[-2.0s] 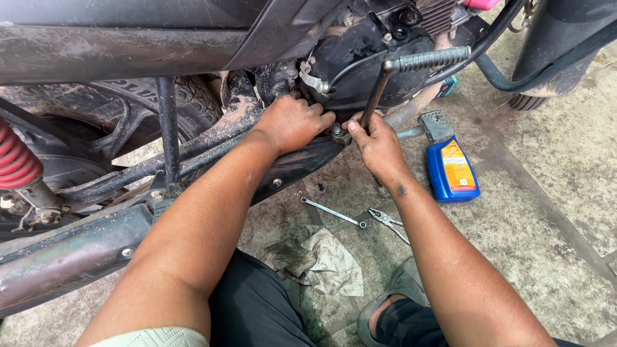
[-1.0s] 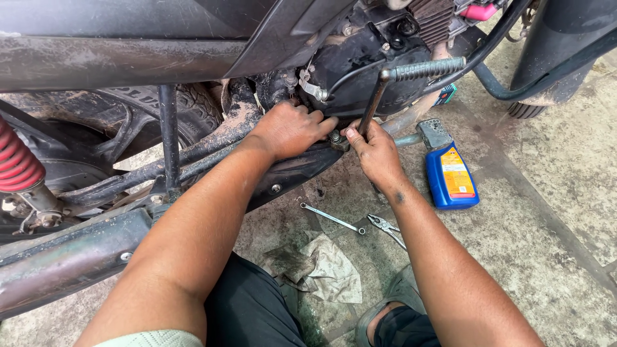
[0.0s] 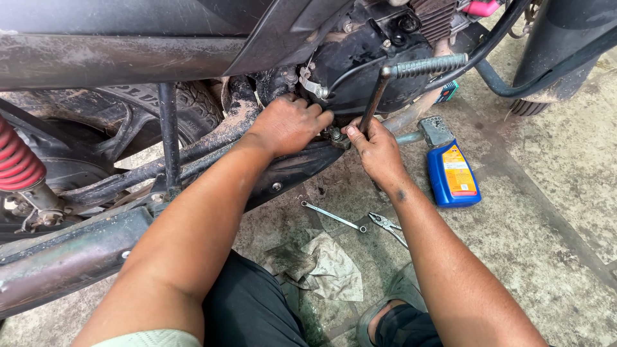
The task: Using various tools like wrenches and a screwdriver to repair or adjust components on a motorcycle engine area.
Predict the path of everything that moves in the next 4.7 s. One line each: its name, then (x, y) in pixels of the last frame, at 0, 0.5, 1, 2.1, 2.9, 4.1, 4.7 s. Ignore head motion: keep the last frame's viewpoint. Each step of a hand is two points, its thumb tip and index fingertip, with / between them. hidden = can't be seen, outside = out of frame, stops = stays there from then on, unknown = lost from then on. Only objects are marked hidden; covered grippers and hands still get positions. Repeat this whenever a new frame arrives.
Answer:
kick-start lever with ribbed grip: (377, 92) (381, 88) (381, 88) (360, 129) (458, 204) (415, 233) (415, 233)
dirty whitish rag: (317, 267) (317, 267) (317, 267) (317, 267) (317, 267) (346, 242) (324, 253)
left hand: (314, 124)/(317, 118) (351, 170)/(340, 159) (331, 154)/(329, 156) (334, 129)/(342, 152) (333, 183)/(333, 185) (346, 257)/(344, 227) (320, 220)/(316, 213)
right hand: (349, 128)/(349, 131) (342, 181)/(352, 160) (386, 248)/(387, 242) (334, 116)/(344, 151) (441, 181)/(452, 207) (354, 212)/(342, 216) (347, 275)/(346, 251)

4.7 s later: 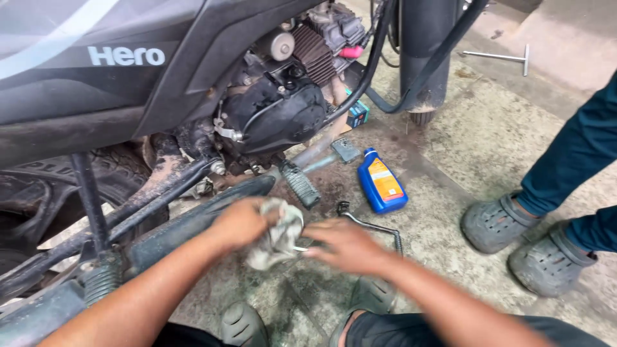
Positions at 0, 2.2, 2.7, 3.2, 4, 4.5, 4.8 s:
dirty whitish rag: (276, 233) hidden (295, 194) (254, 164) (227, 159) stops
yellow-handled screwdriver: hidden outside (568, 303) (349, 169) (343, 145) (337, 148) (327, 156)
left hand: (278, 215)/(275, 210) (303, 217)/(295, 206) (280, 209)/(269, 191) (251, 185)/(238, 170) (231, 179)/(215, 165) stops
right hand: (310, 256)/(306, 237) outside (561, 324)/(562, 303) (357, 185)/(356, 164) (347, 154)/(344, 139) (341, 159)/(337, 143) (334, 163)/(332, 146)

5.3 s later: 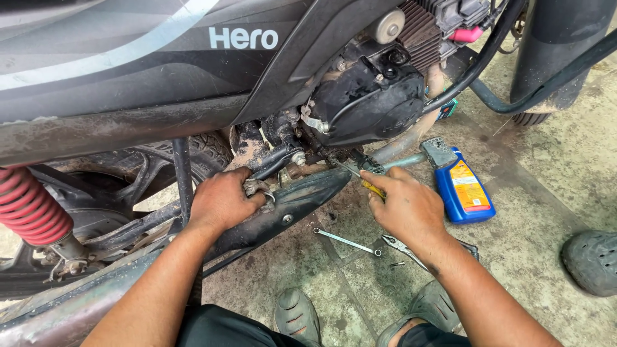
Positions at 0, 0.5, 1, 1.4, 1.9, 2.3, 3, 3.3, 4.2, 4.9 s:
dirty whitish rag: (255, 189) (255, 187) (253, 183) (253, 182) (254, 182) (251, 182) (250, 178) stops
yellow-handled screwdriver: (363, 181) (352, 174) (341, 187) (350, 183) (342, 183) (340, 184) stops
right hand: (369, 198)/(361, 174) (365, 204)/(351, 177) (346, 207)/(339, 182) (351, 197)/(357, 173) (344, 202)/(349, 179) (343, 204)/(347, 185) (342, 202)/(346, 185) (344, 205)/(345, 186) (332, 205)/(338, 185) (339, 206)/(340, 187)

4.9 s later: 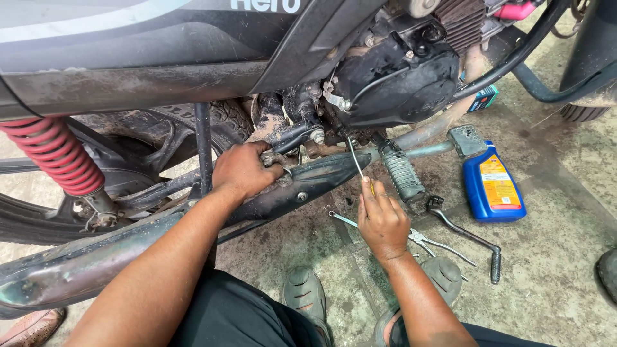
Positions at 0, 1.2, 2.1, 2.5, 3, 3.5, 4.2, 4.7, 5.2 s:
yellow-handled screwdriver: (362, 177) (357, 188) (361, 190) (358, 188) (356, 185) (356, 183) (355, 179) (361, 184) (364, 183)

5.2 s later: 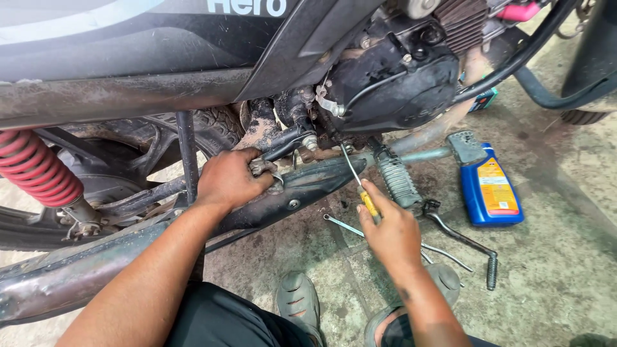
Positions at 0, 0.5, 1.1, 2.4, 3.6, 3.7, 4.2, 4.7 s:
yellow-handled screwdriver: (362, 191) (383, 172) (395, 136) (391, 122) (382, 112) (383, 111) (389, 124) (389, 141)
right hand: (362, 204)/(368, 176) (385, 190)/(386, 163) (401, 146)/(401, 125) (403, 139)/(415, 110) (389, 123)/(397, 96) (393, 123)/(402, 94) (398, 138)/(412, 114) (392, 150)/(416, 140)

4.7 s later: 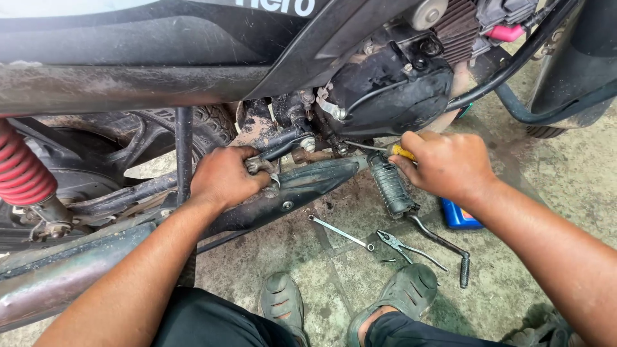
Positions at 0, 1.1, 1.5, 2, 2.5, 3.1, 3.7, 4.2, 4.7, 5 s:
dirty whitish rag: (259, 168) (264, 170) (263, 168) (266, 170) (311, 167) (292, 188) (284, 185) (297, 185) (289, 183) (296, 182)
yellow-handled screwdriver: (391, 149) (392, 127) (380, 130) (372, 119) (388, 126) (384, 124) (380, 130) (385, 130) (414, 146) (479, 191)
left hand: (266, 181)/(256, 155) (269, 179)/(258, 155) (268, 180)/(258, 153) (271, 183)/(263, 155) (316, 195)/(327, 175) (358, 188)/(339, 166) (351, 192)/(339, 150) (363, 190)/(352, 170) (358, 197)/(343, 185) (369, 216)/(359, 189)
right hand: (393, 158)/(416, 150) (404, 141)/(421, 115) (390, 139)/(406, 118) (386, 136)/(384, 107) (398, 140)/(400, 117) (396, 137)/(386, 111) (394, 144)/(389, 119) (397, 145)/(391, 119) (429, 166)/(440, 138) (474, 199)/(476, 211)

